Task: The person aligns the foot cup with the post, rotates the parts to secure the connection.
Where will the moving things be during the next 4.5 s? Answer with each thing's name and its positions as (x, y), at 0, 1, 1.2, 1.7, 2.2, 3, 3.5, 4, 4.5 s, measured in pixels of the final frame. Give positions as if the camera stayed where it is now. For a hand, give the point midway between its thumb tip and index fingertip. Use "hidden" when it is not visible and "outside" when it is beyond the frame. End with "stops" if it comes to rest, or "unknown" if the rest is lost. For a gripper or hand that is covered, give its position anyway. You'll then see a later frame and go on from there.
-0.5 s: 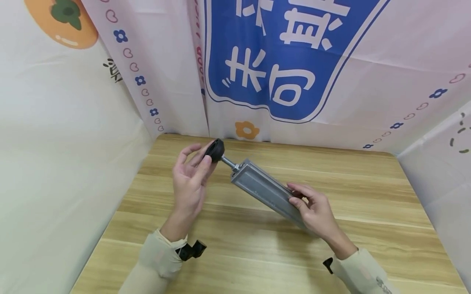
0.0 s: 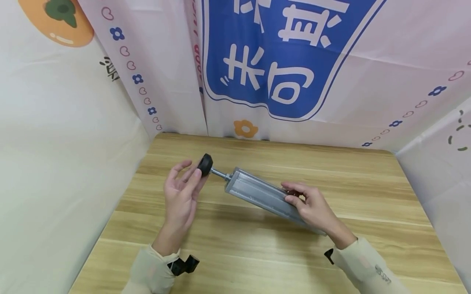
aluminum post with black foot cup: (263, 196) (261, 205) (261, 207) (261, 210) stops
left hand: (190, 167) (188, 190) (188, 193) (186, 198) stops
right hand: (276, 191) (269, 195) (267, 196) (264, 197) stops

